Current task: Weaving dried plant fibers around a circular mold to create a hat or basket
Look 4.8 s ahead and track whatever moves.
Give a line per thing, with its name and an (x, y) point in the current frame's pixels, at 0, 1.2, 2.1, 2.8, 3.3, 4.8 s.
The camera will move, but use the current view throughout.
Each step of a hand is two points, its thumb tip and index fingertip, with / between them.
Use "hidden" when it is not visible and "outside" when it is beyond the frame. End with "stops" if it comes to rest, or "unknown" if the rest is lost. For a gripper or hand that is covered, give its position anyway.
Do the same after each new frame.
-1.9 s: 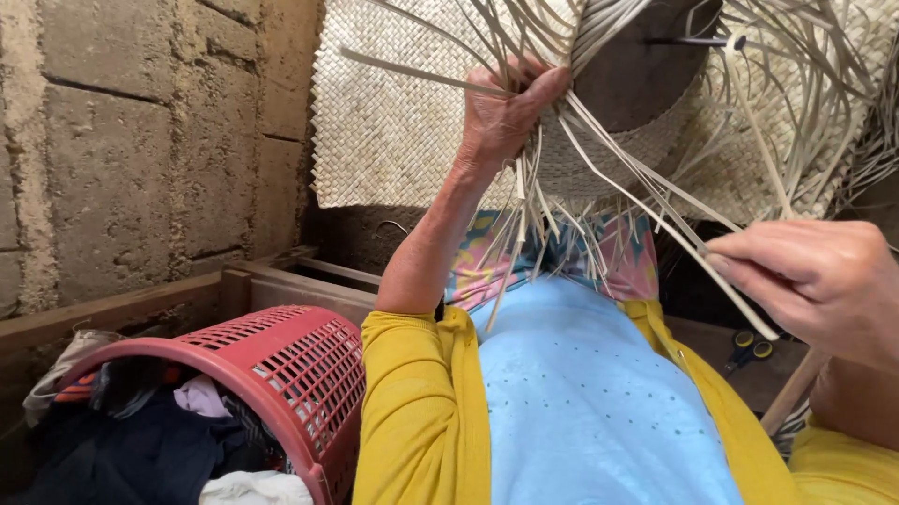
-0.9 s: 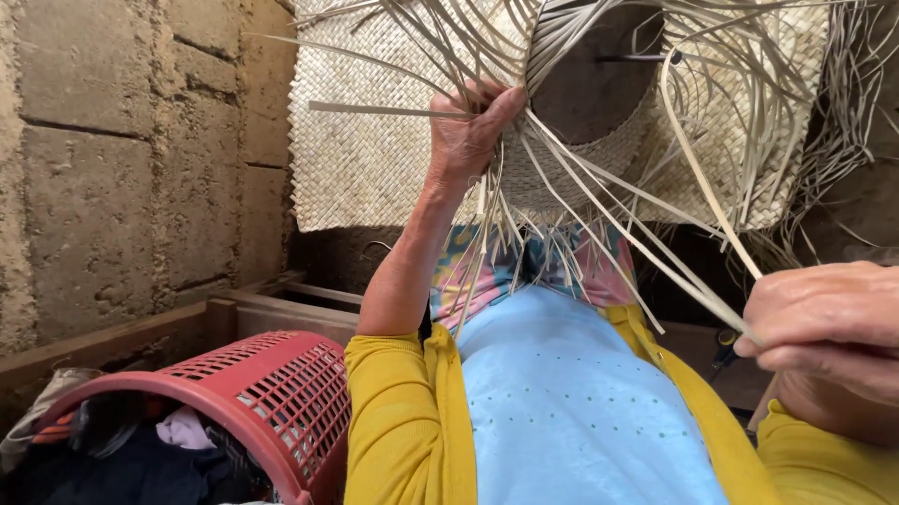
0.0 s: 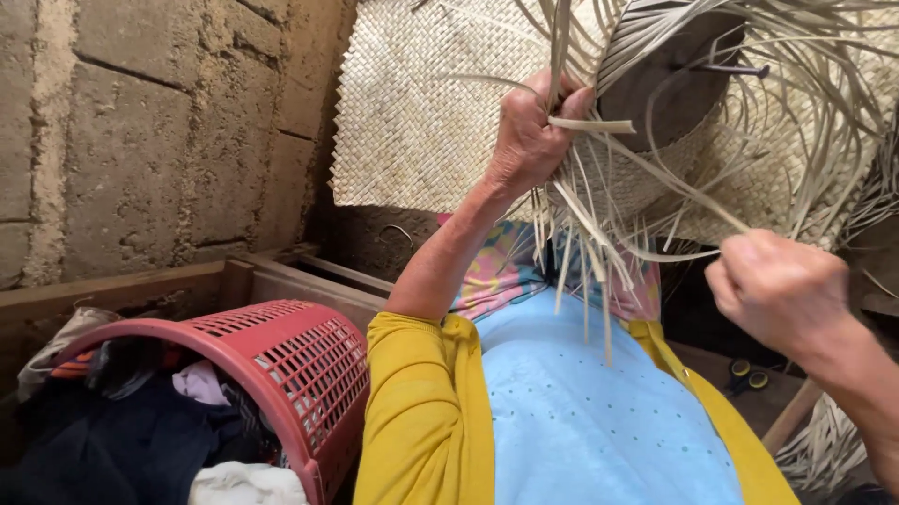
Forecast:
partly woven straw hat with loose fiber strands: (611, 119) (619, 116) (607, 129) (600, 134) (580, 130) (588, 117)
left hand: (589, 91)/(584, 108) (587, 103)/(574, 108) (519, 105)/(553, 137) (529, 212)/(523, 225) (498, 203)/(500, 218) (536, 168)/(532, 162)
right hand: (738, 243)/(757, 274) (808, 155)/(791, 148) (554, 204)/(536, 204) (615, 173)/(604, 179) (598, 165)/(587, 147) (535, 146)/(565, 159)

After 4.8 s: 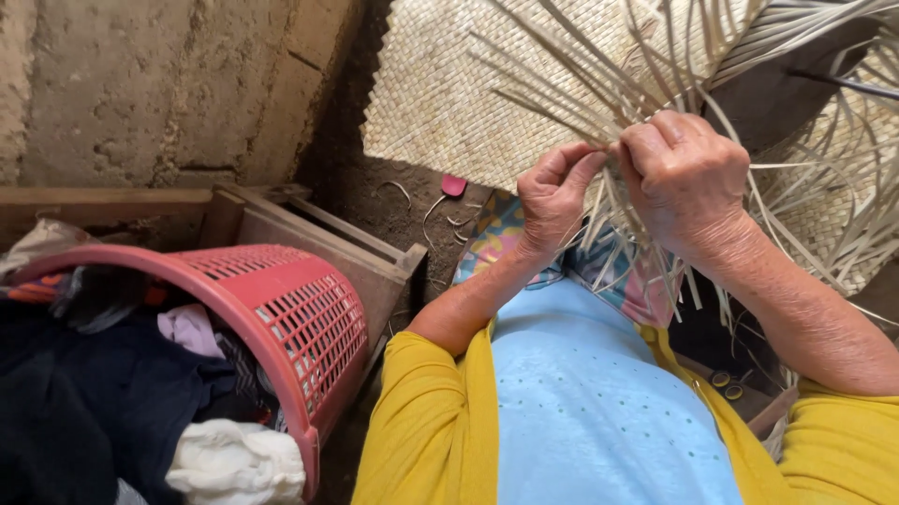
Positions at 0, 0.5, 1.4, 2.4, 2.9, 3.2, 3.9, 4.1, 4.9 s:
partly woven straw hat with loose fiber strands: (681, 112) (701, 118) (695, 107) (691, 105) (686, 103) (692, 102) stops
left hand: (602, 157)/(599, 150) (594, 154)/(589, 154) (599, 159)/(600, 149) (611, 153)/(612, 151) (612, 154)/(614, 142) (617, 144)/(623, 141) (613, 139)/(628, 132) (620, 134)/(628, 133) (627, 130)/(634, 130)
right hand: (617, 134)/(644, 155) (742, 68)/(782, 80) (608, 176)/(604, 162) (626, 169)/(612, 150) (622, 145)/(614, 131) (634, 159)/(628, 149) (624, 140)/(620, 129) (635, 155)/(626, 144) (650, 142)/(648, 137)

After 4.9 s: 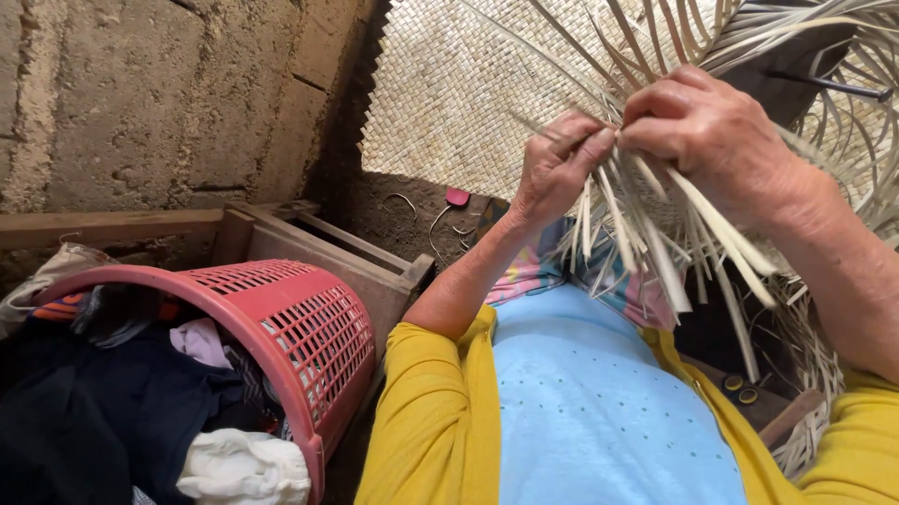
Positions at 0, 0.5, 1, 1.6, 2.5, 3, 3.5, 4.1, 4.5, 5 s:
partly woven straw hat with loose fiber strands: (674, 105) (672, 106) (674, 103) (676, 105) (682, 104) (665, 112) (683, 136) (692, 138) (673, 141) (676, 135)
left hand: (610, 138)/(617, 138) (613, 137)/(618, 131) (617, 129)/(620, 131) (620, 123)/(630, 127) (624, 121)/(635, 116) (629, 114)/(635, 124) (637, 120)/(637, 127) (638, 115)/(638, 125) (637, 120)/(633, 137) (651, 133)/(626, 110)
right hand: (634, 149)/(631, 144) (608, 123)/(600, 114) (634, 144)/(622, 126) (634, 118)/(617, 100) (639, 100)/(642, 106) (666, 146)/(663, 175) (690, 249)/(691, 255) (789, 374)/(767, 353) (741, 281)/(754, 314) (613, 233)/(602, 227)

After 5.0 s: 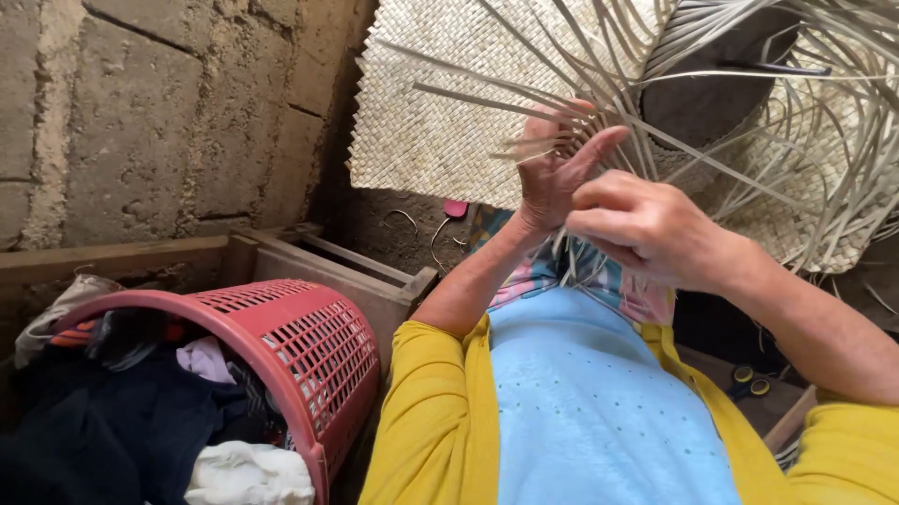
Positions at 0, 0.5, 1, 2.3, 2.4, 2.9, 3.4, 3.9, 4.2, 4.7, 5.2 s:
partly woven straw hat with loose fiber strands: (639, 129) (631, 125) (617, 122) (624, 111) (623, 116) (622, 108) (613, 100) (621, 98) (625, 97) (631, 96) (633, 98)
left hand: (618, 130)/(592, 110) (516, 141)/(550, 156) (523, 165)/(525, 174) (567, 162)/(564, 158) (564, 161)/(562, 159) (565, 159)/(563, 157) (562, 165)/(562, 153) (560, 160)/(567, 149) (562, 157)/(567, 153) (565, 155)/(570, 147) (569, 153)/(571, 145)
right hand: (588, 227)/(577, 222) (606, 201)/(577, 184) (585, 175)/(595, 175) (618, 123)/(631, 132) (652, 73)/(668, 84) (591, 161)/(630, 131) (571, 141)/(540, 132) (569, 180)/(559, 163) (561, 155)/(548, 147) (588, 168)/(565, 151) (566, 141)/(557, 132)

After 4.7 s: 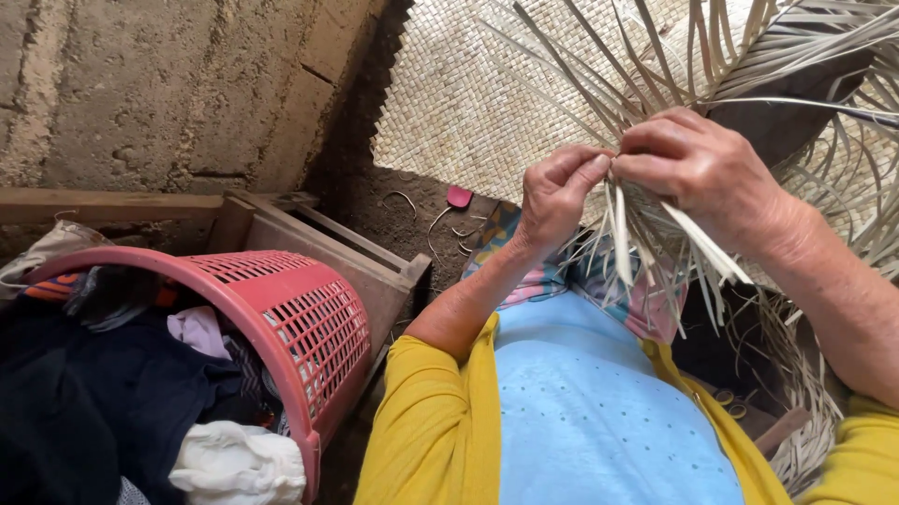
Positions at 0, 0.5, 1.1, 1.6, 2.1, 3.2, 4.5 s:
partly woven straw hat with loose fiber strands: (688, 112) (689, 115) (686, 115) (687, 116) (691, 120) (690, 142) (693, 151)
left hand: (607, 163)/(612, 156) (610, 162)/(612, 154) (613, 151)/(617, 145) (615, 148)/(619, 143) (617, 141)/(608, 165) (638, 130)/(615, 163) (658, 159)/(643, 173)
right hand: (629, 180)/(611, 160) (612, 149)/(606, 139) (629, 170)/(619, 153) (623, 169)/(623, 157) (657, 136)/(665, 141) (742, 151)/(741, 159) (734, 126)/(745, 122)

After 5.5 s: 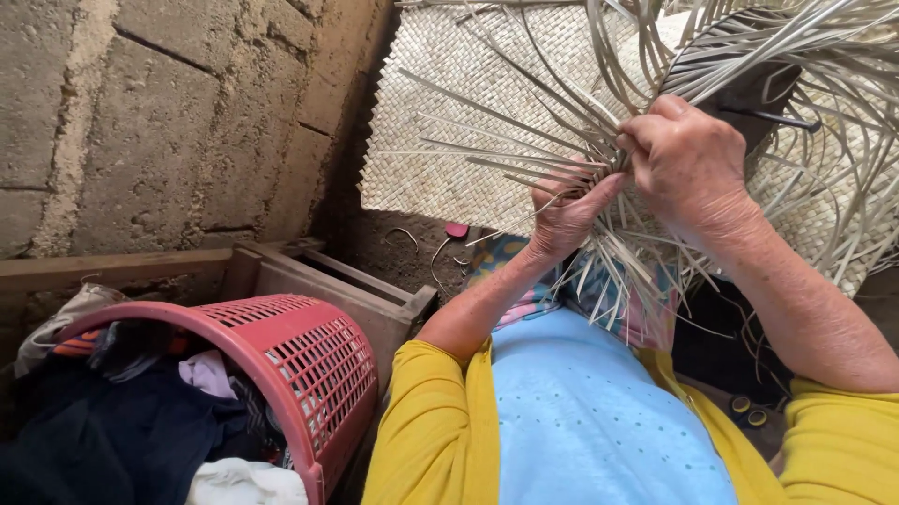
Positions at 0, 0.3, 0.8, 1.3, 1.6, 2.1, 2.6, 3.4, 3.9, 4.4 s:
partly woven straw hat with loose fiber strands: (646, 154) (643, 153) (640, 150) (632, 161) (630, 164) (629, 159) stops
left hand: (623, 176)/(613, 188) (622, 176)/(616, 189) (591, 166)/(602, 164) (569, 194)/(574, 188) (571, 208)/(574, 194) (572, 207)/(572, 196) (570, 207)/(569, 194) (563, 205)/(563, 195) (567, 200)/(571, 198) (567, 197)/(570, 198)
right hand: (620, 135)/(626, 130) (618, 131)/(637, 138) (565, 228)/(576, 231) (659, 155)/(656, 139) (635, 172)/(629, 198) (712, 114)/(694, 139) (572, 215)/(571, 192) (564, 205)/(547, 190) (549, 199)/(566, 191) (576, 208)/(575, 202)

